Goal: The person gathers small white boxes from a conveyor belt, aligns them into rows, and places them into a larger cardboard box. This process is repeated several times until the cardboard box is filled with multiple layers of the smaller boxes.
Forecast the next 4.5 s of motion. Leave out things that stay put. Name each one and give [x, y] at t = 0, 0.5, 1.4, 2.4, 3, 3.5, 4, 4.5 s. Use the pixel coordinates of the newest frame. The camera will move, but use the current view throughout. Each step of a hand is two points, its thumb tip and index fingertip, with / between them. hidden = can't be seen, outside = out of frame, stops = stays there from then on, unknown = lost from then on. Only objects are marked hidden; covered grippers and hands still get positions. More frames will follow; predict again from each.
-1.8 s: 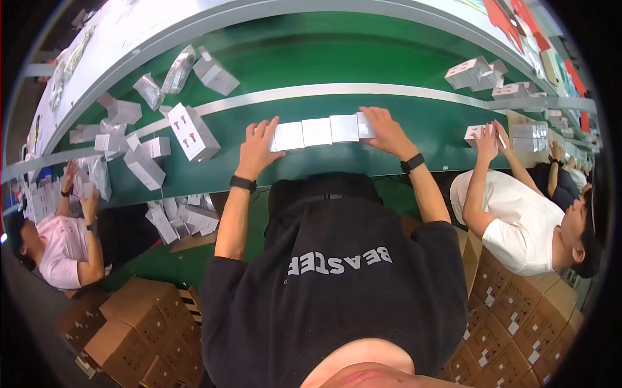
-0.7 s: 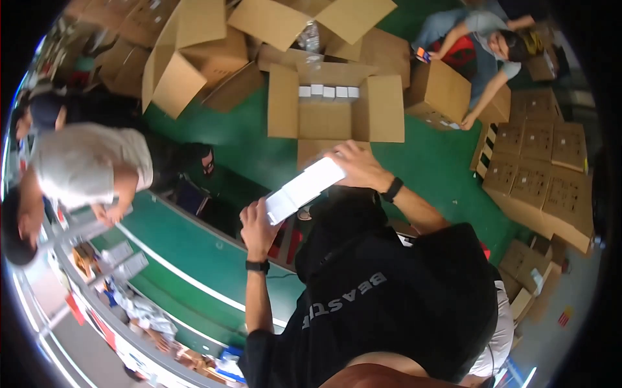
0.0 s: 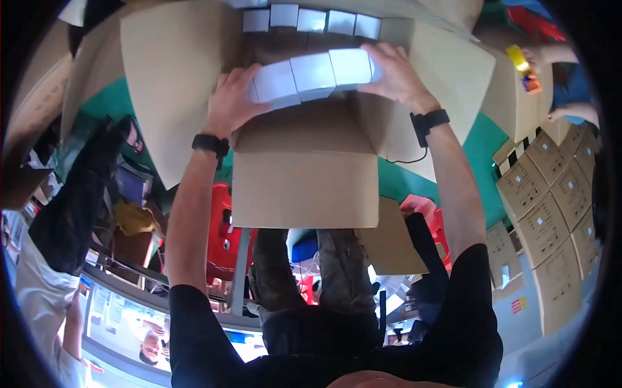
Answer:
row of small white boxes: [313, 76] [319, 46] [306, 85] hidden hidden hidden hidden hidden
small white box: hidden hidden hidden [365, 316] [370, 335] [242, 366] [225, 356] [225, 366]
left hand: [267, 105]/[257, 66] [277, 58]/[284, 37] [277, 281]/[275, 274] [371, 312]/[374, 315] [358, 332]/[378, 330] [248, 349]/[254, 353] outside outside
right hand: [362, 90]/[362, 51] [356, 61]/[361, 32] [368, 196]/[367, 183] [229, 302]/[223, 294] [249, 343]/[246, 339] [242, 361]/[230, 361] [228, 342]/[213, 347] [211, 352]/[205, 356]

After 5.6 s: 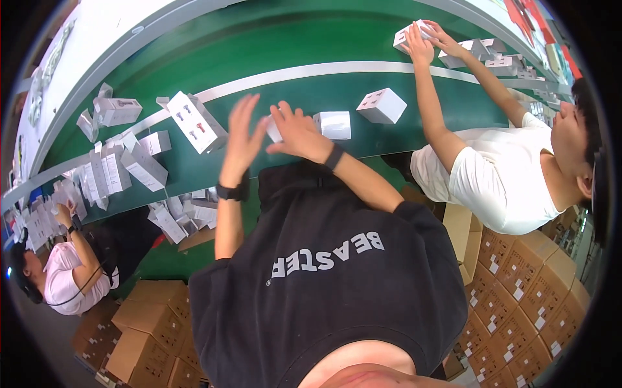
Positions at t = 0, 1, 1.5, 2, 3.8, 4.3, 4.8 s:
small white box: [333, 125] [323, 122] [309, 117] stops
small white box: [276, 128] [304, 127] [304, 123] [285, 116] [264, 130] stops
small white box: [381, 106] [381, 106] [374, 103] [325, 114] stops
small white box: [412, 37] [412, 37] [412, 37] [412, 37] [345, 121] stops
small white box: hidden hidden [444, 47] [444, 47] [444, 47] [444, 47] [404, 45]
left hand: [265, 121]/[261, 100] [303, 140]/[303, 108] [312, 136]/[310, 106] [295, 132]/[290, 99] [244, 122]/[221, 107] [218, 139]/[199, 120] [248, 139]/[229, 120]
right hand: [272, 144]/[278, 107] [328, 143]/[322, 107] [378, 119]/[382, 90] [337, 84]/[345, 51] [346, 137]/[343, 104] [341, 136]/[347, 99] [409, 44]/[412, 30]

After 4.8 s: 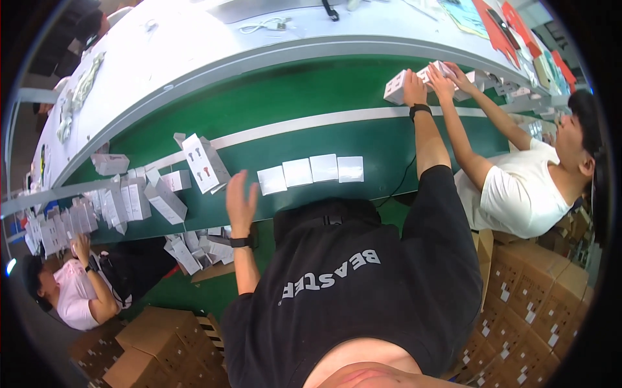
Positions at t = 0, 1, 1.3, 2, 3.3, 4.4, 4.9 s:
small white box: [297, 173] [290, 171] [299, 188] [346, 286] [340, 272] [340, 272] hidden
small white box: [272, 180] [275, 175] [287, 188] [354, 281] [350, 263] [350, 263] hidden
small white box: [324, 168] [320, 173] [332, 219] [345, 309] [343, 285] [343, 285] hidden
small white box: [350, 169] [340, 174] [342, 221] [330, 311] [324, 288] [324, 288] hidden
small white box: [399, 87] [364, 184] [368, 253] [335, 329] [335, 299] [335, 299] hidden
left hand: [257, 187]/[239, 169] [277, 186]/[280, 156] [286, 196]/[306, 176] [348, 287]/[361, 293] [327, 278]/[329, 276] [290, 201]/[282, 203] [274, 181]/[274, 180]
right hand: [406, 83]/[408, 68] [353, 188]/[353, 161] [349, 241]/[361, 230] [320, 312]/[334, 318] [323, 267]/[327, 268] [296, 286]/[294, 285] [363, 228]/[370, 223]

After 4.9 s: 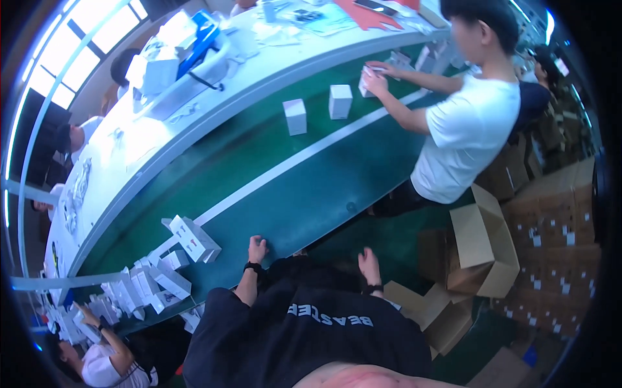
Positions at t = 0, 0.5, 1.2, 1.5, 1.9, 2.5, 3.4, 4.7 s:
small white box: [340, 102] [334, 105] [280, 120] [287, 140] [294, 218] [299, 210] stops
small white box: [294, 116] [294, 116] [285, 134] [275, 147] [282, 226] [282, 215] [267, 225] [287, 227]
small white box: [369, 81] [369, 81] [369, 81] [369, 81] [369, 81] [369, 81] [342, 95] [340, 192]
left hand: [263, 240]/[263, 239] [274, 282]/[270, 276] [302, 303]/[301, 301] [268, 269]/[266, 266] [286, 219]/[277, 213] [298, 218]/[283, 207] [196, 265]/[203, 223] [299, 241]/[271, 219]
right hand: [358, 253]/[364, 247] [336, 103]/[331, 89] [289, 131]/[285, 109] [294, 153]/[282, 129] [293, 224]/[283, 201] [317, 176]/[309, 122] [340, 103]/[337, 81] [341, 193]/[322, 173]

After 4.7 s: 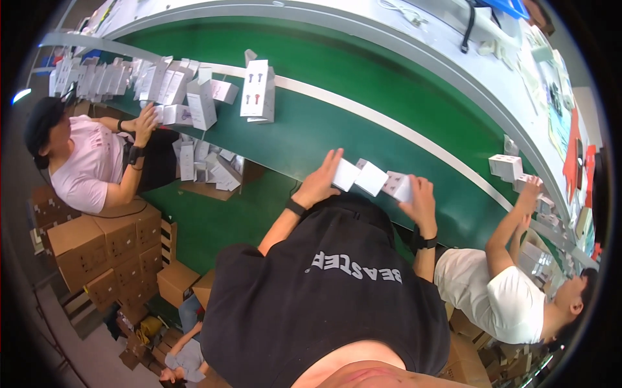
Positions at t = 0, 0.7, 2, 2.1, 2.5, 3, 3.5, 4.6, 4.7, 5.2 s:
small white box: [370, 178] [368, 174] [368, 174] [368, 174] [365, 168] [366, 163] [372, 168] [372, 175] stops
small white box: [344, 175] [341, 162] [341, 162] [341, 162] [338, 155] [341, 147] [348, 150] [351, 158] stops
small white box: [398, 186] [390, 186] [388, 182] [386, 181] [385, 178] [383, 179] hidden [387, 195] stops
small white box: [176, 114] [176, 114] [263, 155] [291, 156] [321, 153] [324, 140] [319, 126] [310, 102] [306, 103] [309, 131]
small white box: [157, 114] [157, 114] hidden hidden [300, 146] [306, 149] [297, 139] [295, 136] [303, 139] [331, 136]
left hand: [339, 192]/[340, 153] [207, 140]/[190, 116] [238, 168]/[237, 137] [269, 168]/[271, 136] [294, 153]/[310, 125] [303, 139]/[319, 111] [307, 136]/[301, 104] [320, 106]/[314, 77] [314, 109]/[308, 78] [303, 143]/[322, 114]
right hand: [404, 200]/[413, 172] [385, 203]/[396, 167] [388, 192]/[395, 166] [385, 189]/[391, 163] [370, 181]/[382, 156] [370, 182]/[382, 158] [367, 187]/[387, 165] [301, 143]/[303, 127] [309, 144]/[312, 129] [373, 188]/[396, 157]

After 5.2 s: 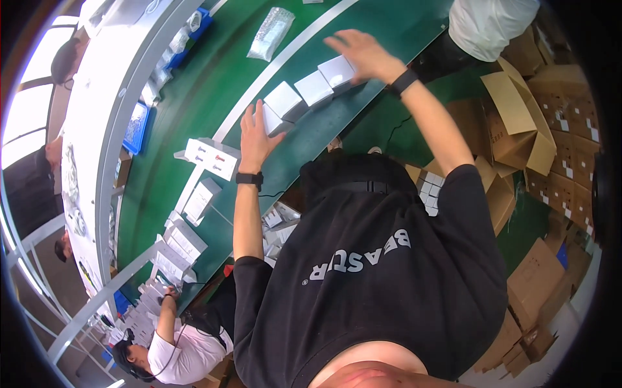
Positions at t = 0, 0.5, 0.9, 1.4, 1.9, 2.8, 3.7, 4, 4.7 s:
small white box: [337, 73] [337, 77] [352, 93] [443, 228] [423, 217] [409, 207] hidden hidden hidden
small white box: [314, 88] [313, 95] [322, 102] [441, 207] [424, 204] [420, 197] hidden hidden hidden
small white box: [359, 66] [355, 68] [375, 88] [446, 241] [422, 226] [409, 216] hidden hidden hidden
small white box: [271, 119] [271, 116] [277, 102] [452, 175] [434, 184] [424, 174] hidden hidden hidden
small white box: [286, 101] [287, 105] [291, 101] [444, 184] [430, 191] [422, 186] hidden hidden hidden
left hand: [283, 131]/[259, 101] [284, 129]/[268, 96] [284, 120]/[279, 86] [435, 177]/[458, 179] [426, 183]/[435, 186] [411, 180]/[416, 179] [308, 106]/[297, 102] [269, 47]/[249, 33] [258, 39]/[242, 32]
right hand: [354, 78]/[325, 43] [357, 85]/[338, 54] [370, 106]/[366, 82] [427, 233]/[446, 229] [412, 221]/[423, 222] [396, 203]/[400, 203] [415, 166]/[418, 161] [378, 45]/[376, 35] outside

